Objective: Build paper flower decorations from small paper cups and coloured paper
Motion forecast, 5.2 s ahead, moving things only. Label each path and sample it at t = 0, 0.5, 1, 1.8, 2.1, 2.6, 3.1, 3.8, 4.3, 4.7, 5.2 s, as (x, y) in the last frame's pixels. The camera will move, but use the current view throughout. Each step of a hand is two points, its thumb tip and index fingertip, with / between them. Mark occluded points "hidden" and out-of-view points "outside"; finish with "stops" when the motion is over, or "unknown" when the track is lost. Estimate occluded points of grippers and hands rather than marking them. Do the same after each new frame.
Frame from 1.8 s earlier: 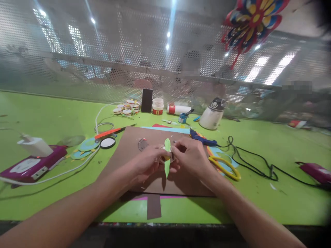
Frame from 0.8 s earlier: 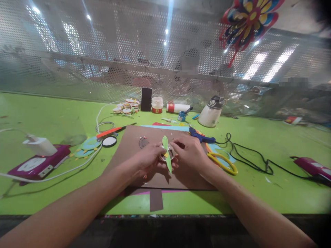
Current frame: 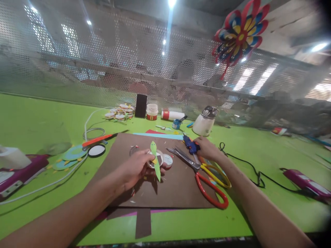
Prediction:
blue hot glue gun: (190, 145) (195, 137) (205, 127) (183, 156) (181, 157) (180, 157) (177, 157) (178, 157) (176, 158) (176, 157) (179, 156)
left hand: (157, 157)/(161, 158) (160, 158)/(162, 159) (160, 157)/(161, 159) (153, 157)/(153, 160) (152, 161)/(156, 162) (154, 160)/(159, 163) (153, 161)/(155, 162) (152, 161)/(154, 163) (153, 161)/(156, 162) stops
right hand: (198, 149)/(194, 145) (201, 144)/(197, 136) (207, 132)/(200, 135) (186, 167)/(187, 172) (184, 167)/(186, 174) (184, 167)/(188, 174) (180, 167)/(184, 174) (181, 165)/(187, 174) stops

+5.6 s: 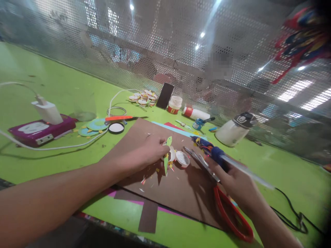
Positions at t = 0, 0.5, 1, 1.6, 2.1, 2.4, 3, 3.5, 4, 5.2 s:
blue hot glue gun: (210, 149) (208, 155) (217, 163) stops
right hand: (207, 160)/(205, 160) (212, 164)/(207, 154) (183, 160)/(183, 163) (177, 158)/(175, 165) (177, 161)/(178, 169) (179, 158)/(176, 166) (179, 159)/(178, 165) (179, 160)/(179, 168) (180, 158)/(178, 166) (183, 158)/(177, 163)

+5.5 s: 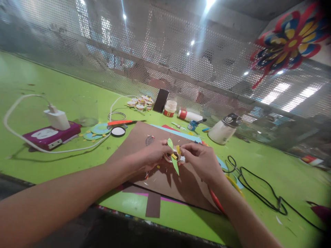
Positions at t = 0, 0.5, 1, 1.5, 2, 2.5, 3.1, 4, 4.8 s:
left hand: (176, 154)/(176, 150) (179, 151)/(176, 148) (180, 149)/(179, 150) (182, 155)/(181, 156) (180, 155)/(178, 155) (177, 161)/(181, 158) (177, 162)/(179, 159) (177, 159)/(178, 160) (178, 158)/(178, 161)

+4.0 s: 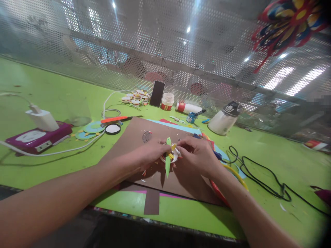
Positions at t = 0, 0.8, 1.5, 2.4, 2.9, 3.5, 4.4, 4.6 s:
left hand: (174, 153)/(176, 154) (175, 152)/(176, 155) (177, 151)/(175, 153) (174, 148)/(174, 151) (175, 149)/(174, 154) (177, 151)/(174, 155) (175, 149)/(168, 150) (175, 150)/(169, 151)
right hand: (179, 148)/(176, 151) (179, 148)/(175, 151) (178, 148)/(175, 152) (175, 149)/(173, 154) (175, 149)/(173, 155) (175, 151)/(174, 158) stops

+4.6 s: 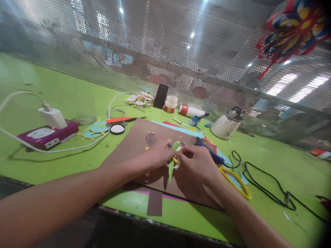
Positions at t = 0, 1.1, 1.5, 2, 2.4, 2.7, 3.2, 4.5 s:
paper cup decoration with green cutout: (173, 159) (174, 157) (176, 153) stops
small yellow paper strip: (180, 151) (179, 151) (181, 144) stops
left hand: (179, 152)/(173, 153) (177, 155)/(178, 153) (177, 150)/(177, 146) (177, 144)/(175, 148) (178, 145)/(177, 147) (178, 145)/(177, 150) stops
right hand: (178, 154)/(178, 161) (188, 147)/(183, 149) (194, 141)/(187, 141) (180, 152)/(178, 156) (179, 159)/(179, 161) (179, 160)/(179, 162) (179, 156)/(176, 160) (183, 150)/(180, 152)

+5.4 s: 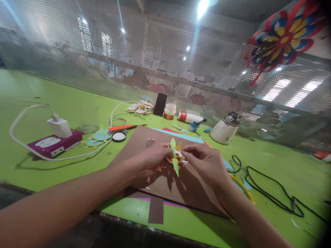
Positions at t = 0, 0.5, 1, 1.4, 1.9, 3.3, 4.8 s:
paper cup decoration with green cutout: (175, 158) (173, 156) (174, 158) (177, 160) (175, 154) (174, 153) (170, 150)
small yellow paper strip: (179, 148) (178, 147) (191, 142) (192, 142) (192, 141) (182, 148) hidden
left hand: (178, 158)/(179, 153) (176, 153)/(174, 153) (181, 158)/(183, 154) (183, 164)/(185, 157) (182, 157)/(181, 154) (182, 153)/(181, 151) (176, 148)/(173, 142)
right hand: (183, 152)/(182, 154) (182, 161)/(176, 163) (190, 145)/(191, 145) (191, 144)/(193, 144) (192, 145)/(192, 139) (179, 155)/(179, 147) (204, 143)/(204, 146)

